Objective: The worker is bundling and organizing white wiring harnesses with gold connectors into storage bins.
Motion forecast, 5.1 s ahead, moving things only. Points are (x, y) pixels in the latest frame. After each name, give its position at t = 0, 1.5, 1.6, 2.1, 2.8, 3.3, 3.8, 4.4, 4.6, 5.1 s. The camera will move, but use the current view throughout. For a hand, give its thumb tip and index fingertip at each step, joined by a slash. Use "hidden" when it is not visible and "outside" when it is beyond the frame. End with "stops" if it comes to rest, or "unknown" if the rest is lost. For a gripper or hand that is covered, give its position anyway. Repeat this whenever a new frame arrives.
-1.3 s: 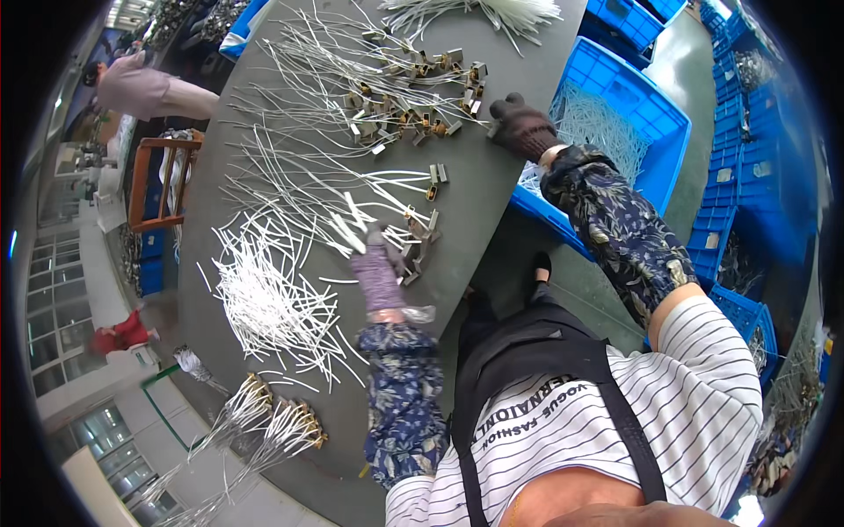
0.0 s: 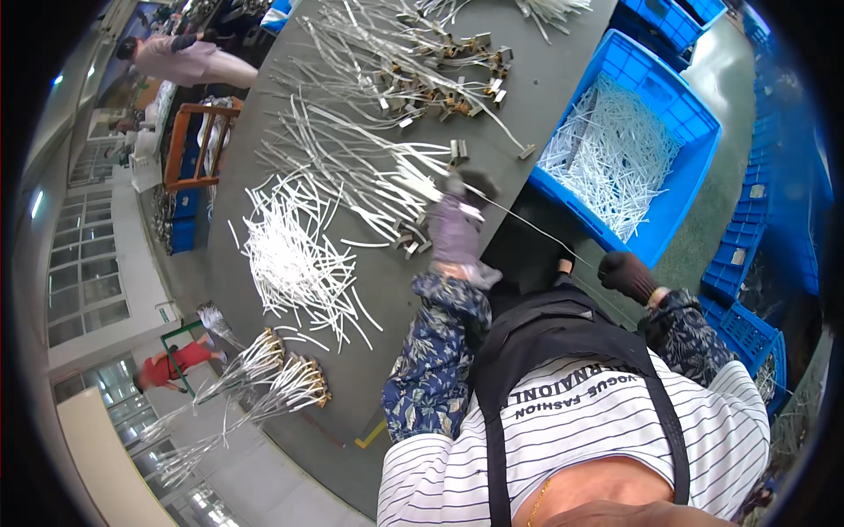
wire with gold connector: (455, 86) (474, 138) (502, 169) (521, 217) (524, 216) (485, 243) (496, 264) (488, 267) (491, 272) (479, 249)
handful of white sleeves: (422, 182) (483, 194) (484, 181) (353, 146) (467, 183) (308, 207) (367, 205) (322, 213) (318, 219) (398, 206)
left hand: (452, 173)/(469, 172) (510, 194)/(518, 191) (511, 180)/(524, 181) (378, 136)/(391, 133) (499, 185)/(516, 185) (323, 192)/(336, 184) (394, 193)/(403, 194) (350, 198)/(360, 194) (341, 204)/(351, 196) (440, 204)/(447, 207)
right hand: (611, 287)/(609, 279) (557, 251)/(550, 244) (593, 301)/(589, 297) (643, 326)/(645, 322) (623, 305)/(625, 301) (634, 306)/(638, 304) (644, 312)/(645, 306) (642, 312)/(643, 307) (641, 311)/(642, 305) (632, 314)/(634, 313)

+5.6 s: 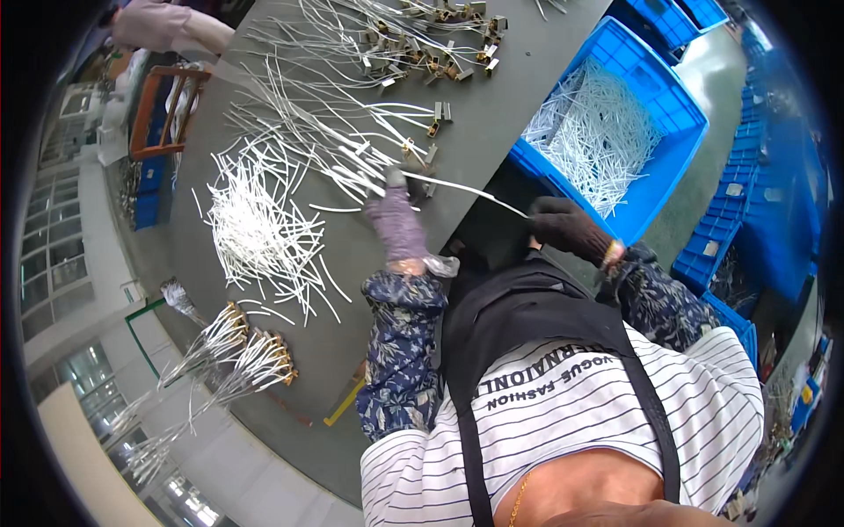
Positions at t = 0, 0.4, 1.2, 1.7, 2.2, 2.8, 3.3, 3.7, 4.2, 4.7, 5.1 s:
bundle of sleeved wires with gold connectors: (330, 132) (330, 132) (330, 132) (330, 132) (330, 132) (330, 132) (287, 149) (293, 143) (303, 152) (311, 161) (119, 220)
wire with gold connector: (409, 175) (352, 153) hidden hidden hidden hidden hidden hidden hidden hidden hidden
wire with gold connector: hidden hidden (486, 136) (492, 196) (447, 179) hidden hidden hidden hidden hidden hidden
handful of white sleeves: (367, 171) (342, 160) (454, 132) (317, 112) (386, 166) (338, 205) (381, 166) (387, 176) hidden hidden hidden
left hand: (394, 169)/(408, 174) (360, 157)/(369, 165) (477, 134)/(489, 134) (338, 103)/(343, 101) (428, 161)/(445, 166) (348, 201)/(352, 215) (398, 167)/(410, 173) (390, 186)/(387, 167) (338, 190)/(311, 188) (349, 148)/(358, 152) (158, 148)/(169, 114)
right hand: (534, 219)/(535, 226) (426, 180)/(425, 174) (566, 266)/(566, 259) (613, 307)/(615, 298) (585, 269)/(587, 256) (387, 127)/(392, 96) (360, 153)/(383, 131) (392, 145)/(388, 132) (408, 174)/(395, 169) (420, 199)/(411, 197) (357, 211)/(326, 181)

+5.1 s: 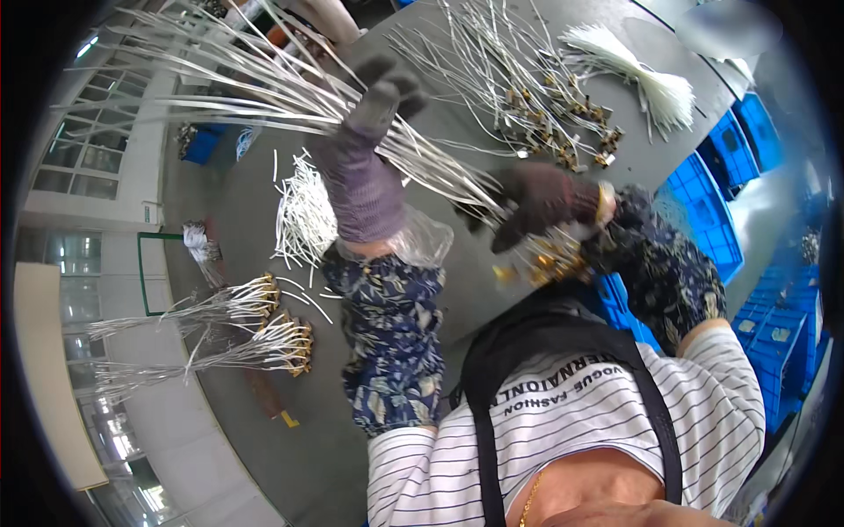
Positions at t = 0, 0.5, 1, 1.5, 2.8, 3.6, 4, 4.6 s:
bundle of sleeved wires with gold connectors: (382, 136) (466, 121) (461, 146) (455, 129) (418, 160) (443, 132) (452, 114) (437, 129)
bundle of white plastic ties: (640, 75) (640, 75) hidden hidden (639, 62) (531, 155) (536, 125) (506, 171)
single white plastic tie: hidden hidden hidden hidden hidden (517, 81) (484, 47) outside
left hand: (383, 96)/(386, 72) (531, 114)/(517, 90) (474, 114)/(462, 98) (486, 107)/(484, 106) (461, 153)/(423, 108) (442, 190)/(474, 124) (463, 164)/(480, 159) (459, 162)/(476, 124)
right hand: (498, 251)/(469, 212) (429, 200)/(420, 177) (565, 141)/(535, 88) (644, 170)/(622, 128) (648, 100)/(636, 81) (542, 81)/(534, 87) outside (495, 92)/(498, 102)

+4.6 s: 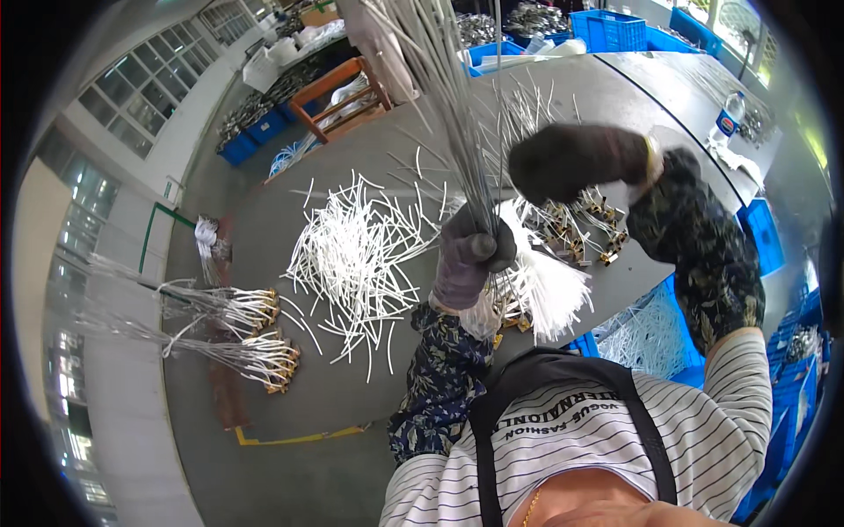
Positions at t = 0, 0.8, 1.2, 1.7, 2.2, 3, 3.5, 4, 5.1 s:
bundle of sleeved wires with gold connectors: (483, 211) (435, 212) (440, 207) (500, 211) (486, 183) (487, 176) (473, 199) (503, 199) (509, 277)
bundle of white plastic ties: (525, 257) (526, 257) (556, 218) (615, 168) stops
single white plastic tie: (498, 92) (394, 217) (384, 216) (403, 242) (439, 230) (533, 244) (478, 208) (500, 207) hidden
left hand: (489, 241)/(509, 210) (423, 229)/(456, 211) (435, 228)/(474, 230) (491, 231)/(511, 247) (502, 202)/(492, 194) (514, 252)/(481, 200) (444, 202)/(434, 197) (457, 220)/(448, 216) (500, 208)/(486, 187)
right hand: (533, 188)/(533, 196) (530, 222)/(528, 220) (577, 216)/(585, 212) (458, 237)/(431, 223) (500, 238)/(482, 218) (501, 225)/(487, 209) (538, 221)/(546, 213) (517, 236)/(512, 213) (532, 174)/(512, 159)

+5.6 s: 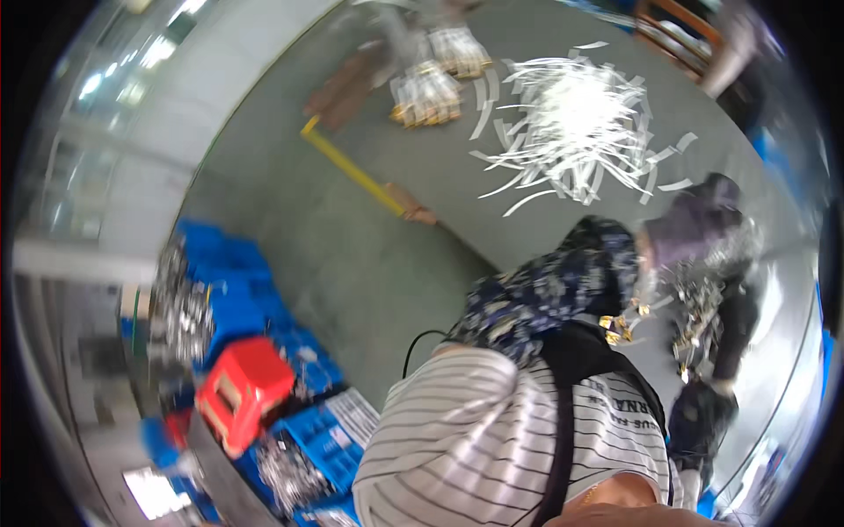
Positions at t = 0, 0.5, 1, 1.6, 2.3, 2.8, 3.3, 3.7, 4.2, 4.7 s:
bundle of sleeved wires with gold connectors: (686, 270) (479, 102) (448, 100) stops
single white plastic tie: hidden outside (352, 36) stops
handful of white sleeves: hidden hidden hidden (551, 166) (568, 155) (604, 222) (599, 178) (591, 163) (595, 176) (567, 221)
left hand: (736, 228)/(727, 212) (417, 26)/(432, 44) (519, 151)/(487, 122) (568, 170)/(528, 137) (584, 161)/(575, 169) (595, 235)/(588, 239) (589, 196)/(591, 194) (603, 183)/(606, 186) (602, 202)/(600, 202) (562, 232)/(562, 247)
right hand: (730, 283)/(739, 271) (651, 301)/(645, 297) (602, 318)/(602, 318) (658, 336)/(666, 335) (678, 335)/(678, 334) (632, 184)/(632, 168) (639, 180)/(639, 179) (618, 216)/(603, 212) (614, 218)/(595, 207) (589, 206)/(581, 196)

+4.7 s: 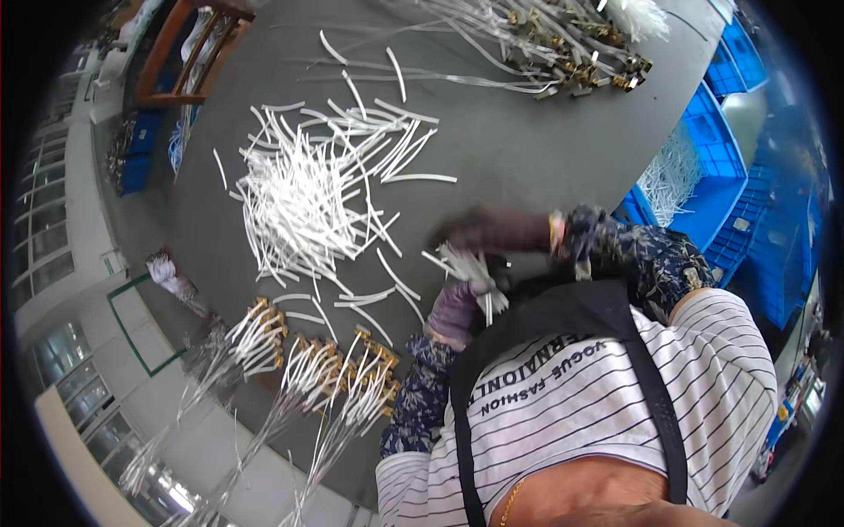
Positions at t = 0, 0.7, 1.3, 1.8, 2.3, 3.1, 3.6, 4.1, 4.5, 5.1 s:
handful of white sleeves: (471, 274) (445, 155) (383, 158) (402, 175) (486, 170) (505, 88) (445, 49) (485, 105) (495, 115) (435, 124)
wire with gold connector: hidden hidden (471, 14) (504, 61) (529, 67) (672, 170) (665, 159) (624, 138) (549, 29) (549, 29)
left hand: (484, 282)/(496, 272) (454, 153)/(446, 136) (387, 150)/(385, 141) (396, 179)/(384, 171) (506, 165)/(507, 167) (523, 78)/(525, 78) (458, 31)/(465, 36) (512, 98)/(514, 99) (526, 126)/(519, 125) (467, 126)/(463, 134)
right hand: (455, 252)/(437, 248) (551, 37)/(546, 24) (568, 56)/(577, 47) (592, 109)/(596, 112) (616, 117)/(612, 104) (692, 258)/(690, 260) (691, 248)/(690, 252) (672, 209)/(665, 210) (611, 125)/(602, 110) (586, 107)/(592, 100)

